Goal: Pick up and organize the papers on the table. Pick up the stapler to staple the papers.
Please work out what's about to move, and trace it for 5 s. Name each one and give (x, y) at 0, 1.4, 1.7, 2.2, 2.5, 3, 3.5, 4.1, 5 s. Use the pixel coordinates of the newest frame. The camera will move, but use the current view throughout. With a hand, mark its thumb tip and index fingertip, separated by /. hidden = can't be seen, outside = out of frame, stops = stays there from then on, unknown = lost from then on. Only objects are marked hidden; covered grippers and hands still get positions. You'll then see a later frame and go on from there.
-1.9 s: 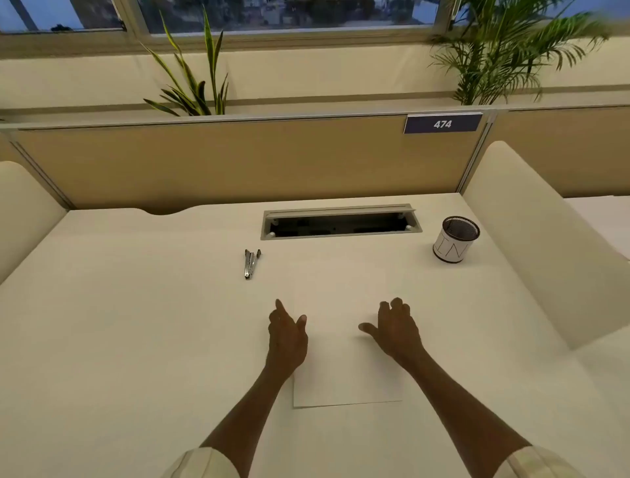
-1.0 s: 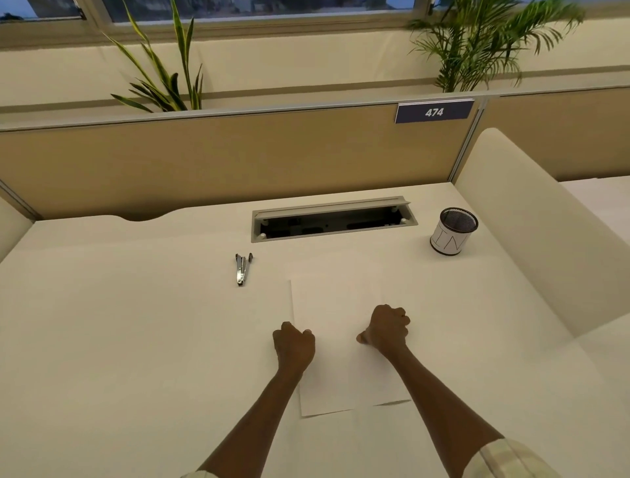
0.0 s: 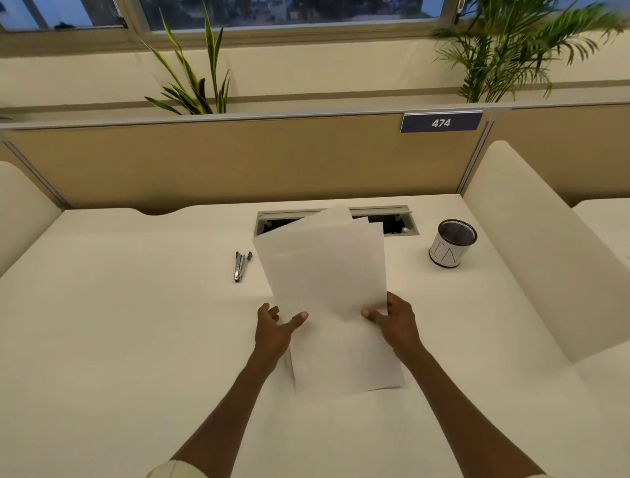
stack of white paper sheets: (335, 304) (352, 294) (351, 289) (349, 286) (349, 280) (334, 295) (298, 322) (279, 323) (268, 324)
left hand: (308, 313)/(276, 304) (305, 285)/(292, 279) (299, 285)/(297, 283) (302, 286)/(296, 285) (298, 283)/(295, 281) (286, 296)/(285, 297) (244, 280)/(228, 266) (239, 277)/(240, 273) (228, 279)/(230, 274)
right hand: (363, 315)/(366, 301) (375, 283)/(390, 266) (376, 280)/(386, 265) (374, 285)/(384, 268) (374, 280)/(382, 264) (368, 270)/(369, 268) (318, 286)/(317, 286) (277, 264)/(283, 272) (238, 257)/(249, 253)

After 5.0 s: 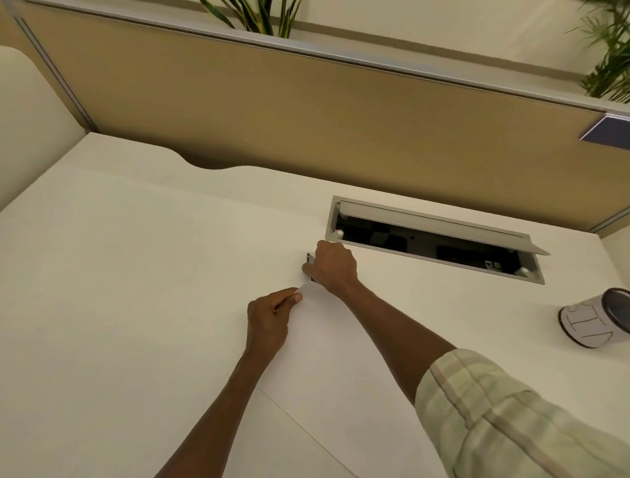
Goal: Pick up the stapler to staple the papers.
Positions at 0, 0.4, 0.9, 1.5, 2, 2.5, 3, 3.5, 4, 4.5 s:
stack of white paper sheets: (345, 379) (360, 386) (424, 394) (485, 447) (503, 455) (512, 461) (512, 462) (508, 460) stops
small metal stapler with black tip: (311, 264) (367, 256) (483, 303) (585, 367) (610, 372) (611, 370) (600, 363) (591, 360) (595, 363) (605, 370)
left hand: (296, 296)/(298, 289) (318, 296)/(315, 281) (398, 300)/(399, 274) (486, 339)/(490, 306) (511, 347)/(513, 312) (519, 351)/(521, 315) (523, 352)/(520, 316) (517, 351)/(514, 313) stops
right hand: (309, 262)/(321, 259) (357, 254)/(360, 242) (469, 280)/(453, 287) (558, 373)/(533, 317) (564, 362)/(574, 328) (562, 358)/(575, 328) (558, 355)/(562, 320) (553, 353)/(552, 319) (554, 353)/(560, 318) (559, 357)/(568, 322)

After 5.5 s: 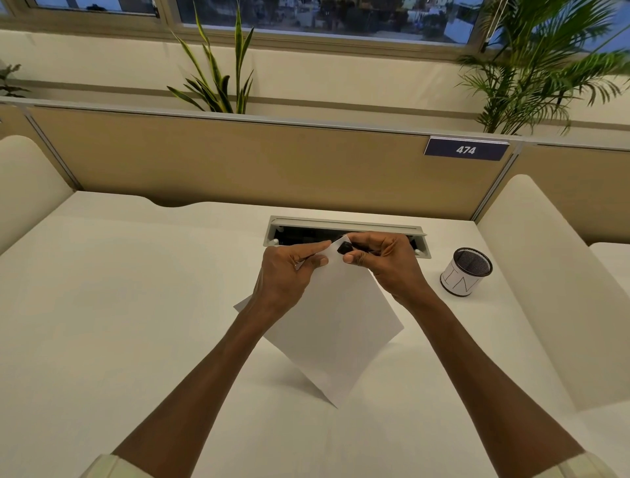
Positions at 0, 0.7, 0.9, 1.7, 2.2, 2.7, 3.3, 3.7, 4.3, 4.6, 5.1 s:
stack of white paper sheets: (329, 318) (326, 321) (323, 322) (320, 328) (322, 330) (317, 329) (312, 329) (311, 329) (317, 334) (313, 355) (315, 363)
small metal stapler with black tip: (350, 249) (350, 251) (349, 251) (342, 256) (348, 255) (363, 255) (363, 249) (362, 251) (351, 259) (337, 270) (330, 278)
left hand: (323, 255)/(322, 238) (320, 256)/(321, 238) (322, 257)/(323, 244) (313, 263)/(314, 248) (314, 260)/(315, 244) (313, 259)/(313, 239) (311, 260)/(307, 243) (312, 262)/(310, 244) (306, 271)/(302, 253) (295, 287)/(294, 272) (293, 302)/(290, 284)
right hand: (344, 254)/(343, 236) (343, 264)/(343, 236) (343, 264)/(352, 240) (338, 268)/(341, 253) (340, 266)/(345, 253) (358, 253)/(362, 232) (367, 245)/(370, 234) (368, 248)/(366, 245) (356, 252)/(350, 259) (338, 261)/(341, 265) (328, 272)/(337, 268)

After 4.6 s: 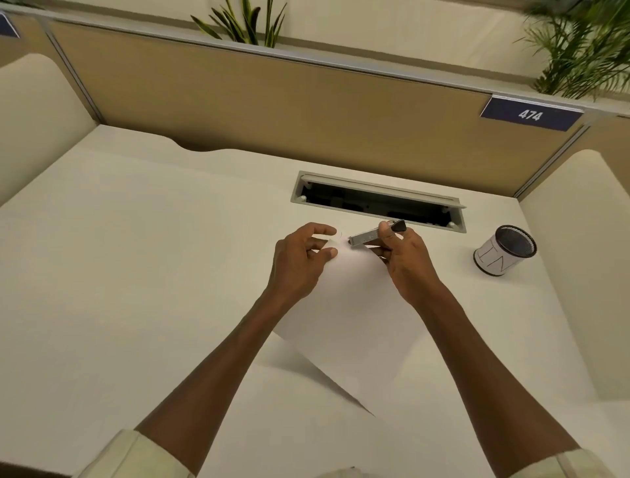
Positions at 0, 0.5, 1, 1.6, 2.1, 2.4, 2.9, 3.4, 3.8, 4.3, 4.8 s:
stack of white paper sheets: (346, 317) (346, 325) (346, 336) (331, 339) (329, 347) (329, 348) (330, 350) (336, 355) (332, 351) (330, 349) (327, 323)
small metal stapler with black tip: (376, 235) (368, 242) (352, 252) (336, 256) (332, 263) (330, 256) (331, 259) (326, 251) (320, 253) (333, 244) (371, 239)
left hand: (334, 247)/(333, 231) (329, 262)/(326, 243) (323, 275)/(319, 257) (308, 276)/(309, 257) (308, 285)/(302, 261) (304, 284)/(303, 261) (305, 284)/(304, 262) (304, 291)/(297, 273) (300, 290)/(294, 272) (300, 284)/(290, 264) (313, 255)/(316, 234)
right hand: (380, 225)/(380, 230) (368, 235)/(375, 232) (354, 245)/(356, 245) (341, 255)/(339, 243) (335, 262)/(334, 250) (330, 249)/(329, 252) (330, 249)/(333, 254) (322, 245)/(327, 245) (316, 250)/(320, 248) (329, 243)/(346, 224) (363, 230)/(363, 217)

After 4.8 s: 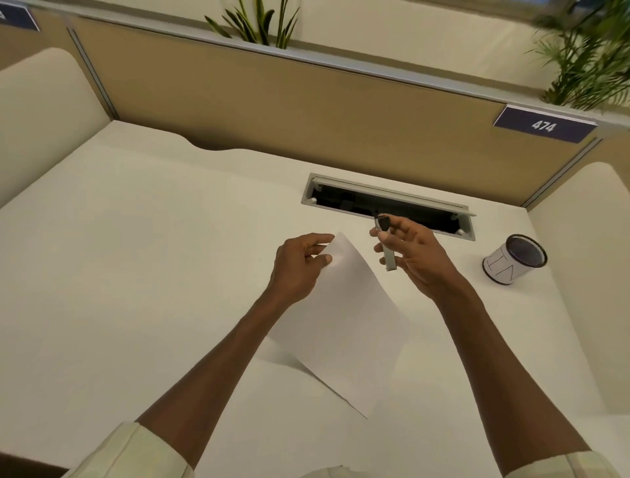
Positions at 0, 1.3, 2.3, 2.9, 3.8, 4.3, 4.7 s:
stack of white paper sheets: (341, 325) (327, 298) (350, 290) (349, 287) (348, 289) (330, 301) (311, 311)
small metal stapler with black tip: (386, 242) (385, 232) (390, 219) (392, 216) (389, 222) (402, 226) (341, 227)
left hand: (328, 256)/(332, 236) (349, 227)/(360, 208) (355, 218)/(366, 195) (355, 215)/(369, 194) (352, 216)/(367, 196) (328, 233)/(343, 213) (296, 243)/(308, 228)
right hand: (379, 234)/(378, 220) (375, 244)/(374, 217) (381, 223)/(380, 201) (382, 220)/(382, 199) (381, 233)/(377, 202) (400, 216)/(390, 216) (329, 217)/(345, 223)

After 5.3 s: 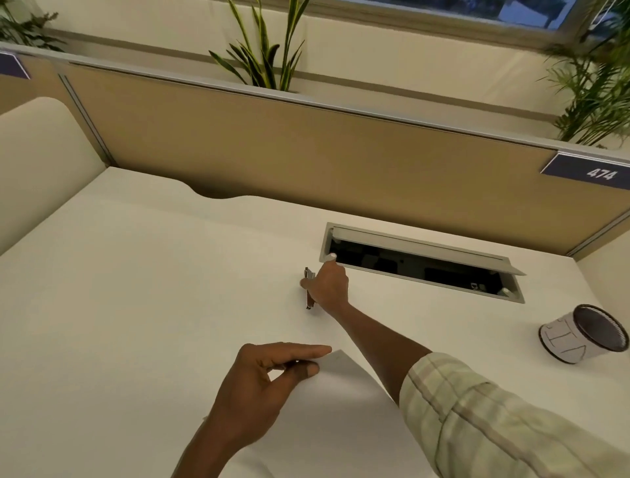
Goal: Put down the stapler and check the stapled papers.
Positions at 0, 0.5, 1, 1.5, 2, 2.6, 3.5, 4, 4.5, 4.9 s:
stack of white paper sheets: (335, 429) (333, 425) (390, 468) (578, 473) (576, 453) (566, 438) outside outside (603, 461) (605, 476)
left hand: (313, 365)/(330, 350) (315, 360)/(328, 343) (378, 368)/(393, 339) (560, 419)/(535, 371) (477, 355)/(481, 348) (461, 329)/(415, 295) outside outside (627, 328)/(627, 335) outside
right hand: (303, 284)/(319, 282) (294, 275)/(314, 283) (440, 341)/(404, 344) outside/(623, 359) outside outside outside outside outside outside

